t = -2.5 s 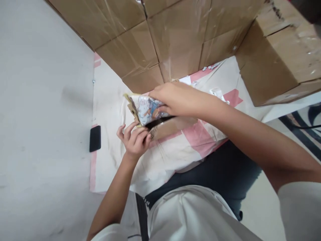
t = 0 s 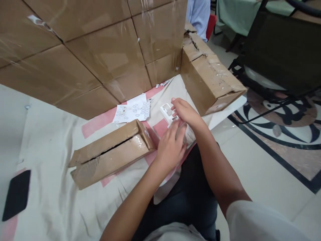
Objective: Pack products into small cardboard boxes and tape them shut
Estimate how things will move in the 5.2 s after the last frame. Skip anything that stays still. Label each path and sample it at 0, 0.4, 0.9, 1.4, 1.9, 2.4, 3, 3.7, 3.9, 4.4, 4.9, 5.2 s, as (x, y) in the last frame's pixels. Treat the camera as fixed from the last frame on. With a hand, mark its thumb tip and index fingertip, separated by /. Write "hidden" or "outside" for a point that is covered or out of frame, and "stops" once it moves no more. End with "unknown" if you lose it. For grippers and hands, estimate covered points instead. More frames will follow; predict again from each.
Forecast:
small cardboard box with torn flap: (113, 154) (113, 154) (113, 154) (113, 154) (113, 154) (113, 154) (113, 154) (113, 154) (113, 154) (113, 154) (105, 158) (115, 163)
strip of clear tape: hidden hidden hidden hidden hidden (175, 118) (180, 125) (179, 124) (178, 127) (163, 124) (106, 139) (91, 144)
left hand: (183, 140)/(185, 127) (180, 120)/(163, 104) (179, 120)/(164, 104) (179, 118)/(164, 105) (179, 117)/(164, 105) (179, 117)/(164, 104) (177, 120)/(161, 103) (178, 122)/(160, 102) (179, 124)/(160, 103) (179, 126)/(174, 117) (98, 176)/(104, 156) (110, 177)/(110, 165)
right hand: (172, 98)/(169, 106) (175, 92)/(173, 100) (180, 108)/(184, 105) (173, 107)/(179, 122) (173, 114)/(178, 123) (176, 118)/(177, 125) (179, 125)/(181, 134) (179, 126)/(180, 135) (178, 129)/(181, 137) (164, 118)/(166, 130) (100, 140)/(114, 147) (83, 143)/(103, 147)

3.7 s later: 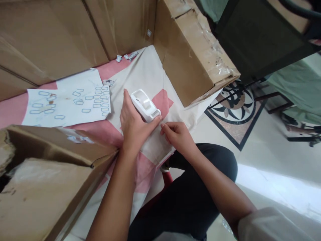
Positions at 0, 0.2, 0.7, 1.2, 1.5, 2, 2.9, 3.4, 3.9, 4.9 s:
small cardboard box with torn flap: (48, 184) (48, 184) (48, 184) (95, 161) (113, 175) (91, 194) (59, 221) outside hidden hidden
white tape dispenser: (145, 106) (146, 107) (135, 113) stops
white sheet of small labels: (69, 102) (69, 102) (69, 102) (69, 102) (69, 102) (69, 102) (69, 102) (73, 100) (59, 98) (53, 106)
strip of clear tape: (161, 121) (160, 125) (144, 142) hidden hidden outside outside hidden hidden hidden
left hand: (159, 117)/(128, 88) (160, 120)/(129, 89) (164, 127)/(155, 113) outside outside outside outside unknown
right hand: (161, 125)/(163, 137) (160, 128)/(165, 139) (146, 135)/(151, 149) unknown

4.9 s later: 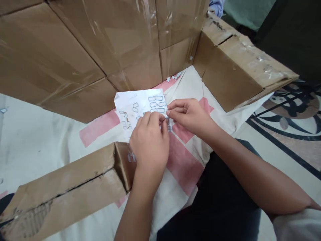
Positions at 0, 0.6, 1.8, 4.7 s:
small cardboard box with torn flap: (70, 191) (70, 191) (96, 175) (269, 94)
white sheet of small labels: (140, 110) (144, 111) (148, 104) (148, 104)
left hand: (162, 121)/(162, 122) (164, 119)/(165, 121) (112, 140)/(110, 155) (137, 118)/(134, 128)
right hand: (166, 115)/(168, 116) (167, 113)/(167, 115) (136, 155)/(131, 155) (281, 140)/outside

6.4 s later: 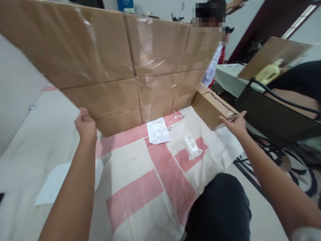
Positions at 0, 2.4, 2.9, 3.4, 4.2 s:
small cardboard box with black print: hidden (121, 173) (114, 163) (113, 180) (131, 176)
red snack packet: hidden outside outside (113, 180) (132, 181)
right hand: (219, 120)/(247, 113) (95, 237)/(72, 230) outside (128, 176)/(118, 172) (151, 173)/(161, 166)

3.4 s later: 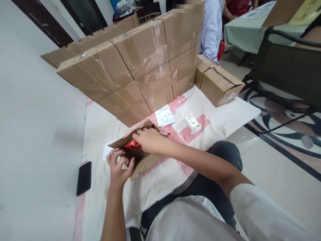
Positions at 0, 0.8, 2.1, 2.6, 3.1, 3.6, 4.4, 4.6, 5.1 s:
small cardboard box with black print: (138, 149) (148, 146) (158, 148) (155, 145) (155, 145) (155, 145) (155, 145) (155, 145) (152, 144)
red snack packet: (134, 144) (149, 148) hidden hidden hidden hidden hidden hidden hidden
strip of clear tape: hidden hidden hidden hidden hidden (201, 130) (189, 151) (181, 159) (134, 153)
left hand: (134, 158)/(129, 165) (123, 159)/(118, 167) (154, 163)/(150, 149) (178, 159)/(182, 152) (201, 130)/(189, 116) (200, 130)/(189, 116) (186, 152)/(188, 148) (178, 159)/(181, 160) (133, 154)/(135, 156)
right hand: (142, 142)/(137, 141) (160, 143)/(166, 139) (181, 128)/(173, 125) (200, 113)/(197, 125) (196, 120)/(200, 125) (202, 133)/(204, 136) (190, 152)/(203, 160) (181, 160)/(192, 165) (157, 140)/(153, 137)

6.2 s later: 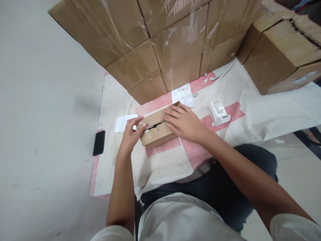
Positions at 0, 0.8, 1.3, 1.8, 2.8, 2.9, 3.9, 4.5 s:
white sheet of small labels: (183, 96) (182, 97) (184, 101) (200, 94) (196, 103) (196, 103) (197, 98) (197, 98)
small cardboard box with black print: (160, 125) (154, 127) (160, 125) (160, 125) (160, 125) (160, 125) (160, 125) (162, 133)
left hand: (147, 124)/(141, 117) (136, 131)/(131, 121) (180, 112)/(181, 104) (190, 109)/(189, 108) (182, 109)/(181, 111) (181, 108)/(180, 111) (178, 119)/(176, 119) (156, 131)/(156, 119)
right hand: (168, 123)/(162, 118) (189, 107)/(192, 99) (190, 103)/(191, 91) (194, 104)/(195, 91) (194, 109)/(189, 95) (195, 109)/(189, 95) (183, 118)/(185, 123) (180, 134)/(180, 137)

